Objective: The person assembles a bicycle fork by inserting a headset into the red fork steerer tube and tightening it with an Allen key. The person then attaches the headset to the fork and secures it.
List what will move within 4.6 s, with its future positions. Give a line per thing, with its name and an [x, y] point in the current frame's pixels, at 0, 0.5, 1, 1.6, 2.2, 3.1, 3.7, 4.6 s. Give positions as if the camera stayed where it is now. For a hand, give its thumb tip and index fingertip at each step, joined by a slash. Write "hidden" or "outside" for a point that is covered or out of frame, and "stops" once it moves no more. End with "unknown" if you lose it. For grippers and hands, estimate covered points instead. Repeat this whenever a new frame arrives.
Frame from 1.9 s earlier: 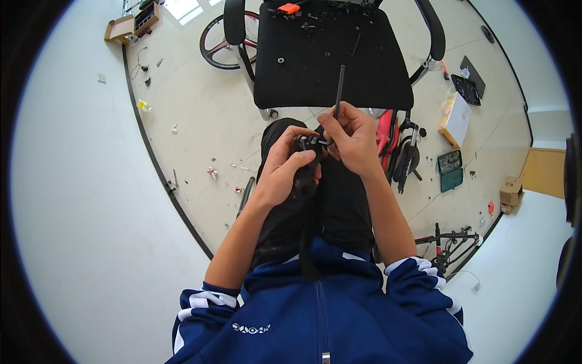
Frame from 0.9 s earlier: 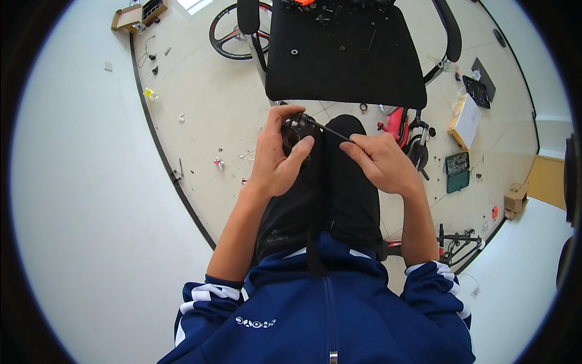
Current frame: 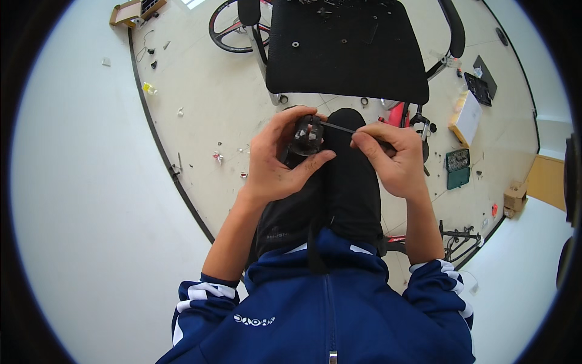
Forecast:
black bicycle stem clamp: [306, 136] [300, 144] [304, 140] [300, 138] [300, 132] outside stops
large black Allen key: [344, 129] [341, 137] [344, 133] [342, 135] [337, 136] [350, 33] stops
left hand: [331, 157]/[313, 109] [316, 153]/[305, 106] [324, 153]/[311, 112] [317, 146]/[311, 106] [322, 139]/[310, 101] [301, 33]/[311, 39] [240, 192]/[238, 196] [337, 56]/[306, 25]
right hand: [356, 140]/[354, 140] [357, 142]/[351, 151] [355, 142]/[351, 144] [355, 145]/[352, 144] [351, 138]/[348, 159] [373, 72]/[378, 64] [374, 187]/[374, 190] [348, 40]/[371, 16]

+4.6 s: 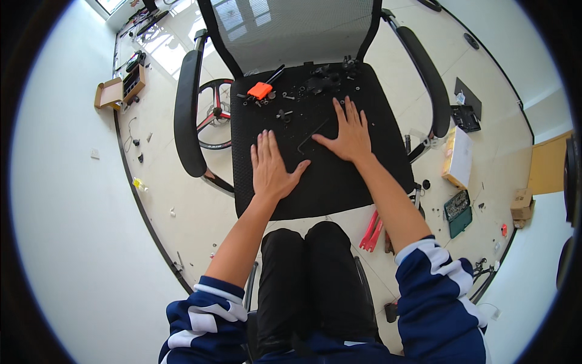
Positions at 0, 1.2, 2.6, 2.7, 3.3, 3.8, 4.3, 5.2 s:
red bicycle frame: [372, 232] [372, 232] [372, 232] [372, 232] [401, 183] [430, 215] [551, 242] [265, 216]
left hand: [307, 162]/[267, 131] [321, 128]/[317, 126] [305, 226]/[299, 222] [297, 231]/[292, 229] [283, 249]/[278, 247] [301, 239]/[298, 237] [316, 218]/[320, 216] [289, 234]/[285, 242]
right hand: [317, 136]/[337, 98] [339, 183]/[339, 181] [390, 236]/[397, 233] [377, 229]/[385, 233] [367, 219]/[367, 224] [395, 255]/[393, 260] [483, 245]/[480, 260] [304, 227]/[316, 238]

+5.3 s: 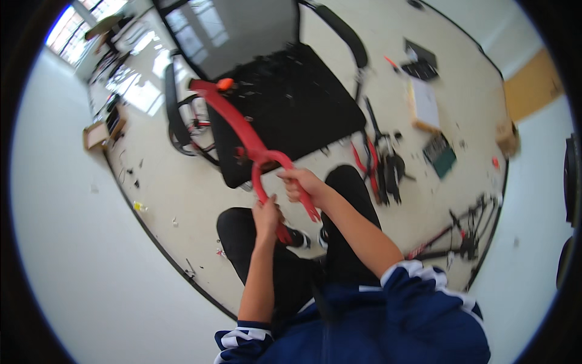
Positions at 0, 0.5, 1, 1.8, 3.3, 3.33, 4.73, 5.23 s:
red bicycle frame: [244, 130] [255, 119] [274, 116] [271, 117] [238, 127] [241, 125] [238, 115] [239, 118]
red bicycle fork: [371, 170] [371, 170] [371, 170] [361, 180] [313, 90] stops
black handlebar: [367, 157] [367, 157] [367, 157] [367, 157] [367, 157] [367, 157] [415, 124] [313, 92]
left hand: [274, 194]/[272, 202] [278, 181]/[275, 186] [284, 175]/[281, 171] [275, 177]/[277, 171] [261, 192]/[258, 190] [260, 193]/[257, 190] [267, 186]/[262, 187] [266, 187]/[261, 190]
right hand: [279, 172]/[291, 180] [335, 158]/[320, 161] [364, 215]/[365, 215] [355, 190]/[355, 195] [362, 138]/[359, 140] [367, 151]/[364, 154] [405, 173]/[405, 179] [311, 113]/[318, 111]

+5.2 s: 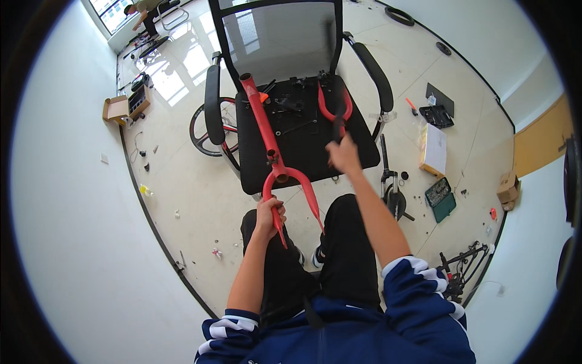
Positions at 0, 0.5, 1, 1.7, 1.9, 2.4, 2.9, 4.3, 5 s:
black bicycle stem clamp: [289, 105] [289, 105] [289, 105] [289, 105] [289, 105] [289, 105] [288, 115] [290, 131] [290, 131]
thin Allen key: hidden hidden [316, 133] [343, 163] [350, 173] [349, 192] [367, 200] hidden [323, 137]
red bicycle frame: [266, 132] [268, 135] [269, 135] [266, 135] [267, 137] [262, 159] [262, 159] [266, 144] [262, 150]
red bicycle fork: [337, 120] [337, 120] [337, 120] [337, 120] [337, 120] [337, 120] [337, 120] [347, 121] [351, 93]
black handlebar: [339, 123] [310, 135] stops
left hand: [279, 201]/[274, 202] [281, 203]/[275, 203] [283, 204]/[277, 205] [267, 194]/[273, 195] [262, 190]/[256, 188] [287, 134]/[283, 129] [284, 125]/[284, 110] [263, 130]/[249, 135] [260, 111]/[252, 120]
right hand: [333, 141]/[339, 141] [313, 168]/[321, 166] [318, 132]/[316, 128] [357, 153]/[354, 154] [369, 155]/[365, 159] [357, 162]/[352, 168] [372, 176]/[367, 180] [376, 132]/[356, 127] [347, 86]/[351, 88]

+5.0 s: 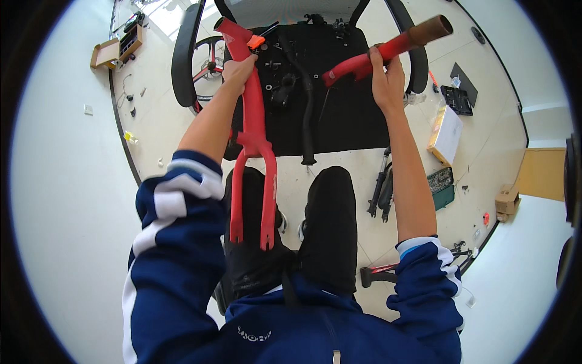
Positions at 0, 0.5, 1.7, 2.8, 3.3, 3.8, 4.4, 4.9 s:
red bicycle frame: [253, 105] [212, 83] [166, 224] [212, 222] [205, 239] [180, 249] [189, 217] [209, 158]
red bicycle fork: [375, 59] [400, 56] [373, 211] [275, 259] [266, 273] [253, 261] [250, 202] [266, 97]
left hand: [255, 60]/[244, 68] [222, 3]/[225, 20] [218, 205]/[199, 152] [229, 253]/[225, 232] [222, 240]/[222, 216] [93, 218]/[114, 243] [66, 145]/[81, 193] outside/[158, 16]
right hand: [371, 50]/[375, 53] [378, 47]/[386, 54] [321, 227]/[362, 199] [256, 262]/[260, 224] [222, 274]/[235, 226] [197, 276]/[213, 237] [245, 224]/[275, 183] outside

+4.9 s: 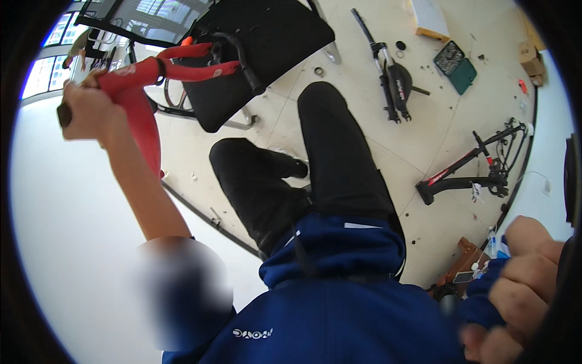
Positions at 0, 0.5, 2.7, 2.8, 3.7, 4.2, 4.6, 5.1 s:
black bicycle stem clamp: [216, 53] [216, 53] [216, 53] [216, 53] [216, 53] [214, 51] [208, 38] [134, 6]
red bicycle frame: [141, 123] [169, 135] [152, 176] [150, 185] [140, 123] [122, 95] [106, 112] [121, 123]
red bicycle fork: [169, 69] [193, 94] [171, 85] [172, 85] [150, 87] [139, 74] [132, 74] [158, 76]
left hand: [73, 83]/[83, 85] [116, 75]/[131, 79] [121, 71]/[135, 82] [119, 76]/[136, 85] [101, 87]/[116, 92] [100, 70]/[110, 76] [111, 53]/[119, 65] [132, 28]/[139, 41]
right hand: [452, 355]/[471, 326] [448, 356]/[453, 332] unknown

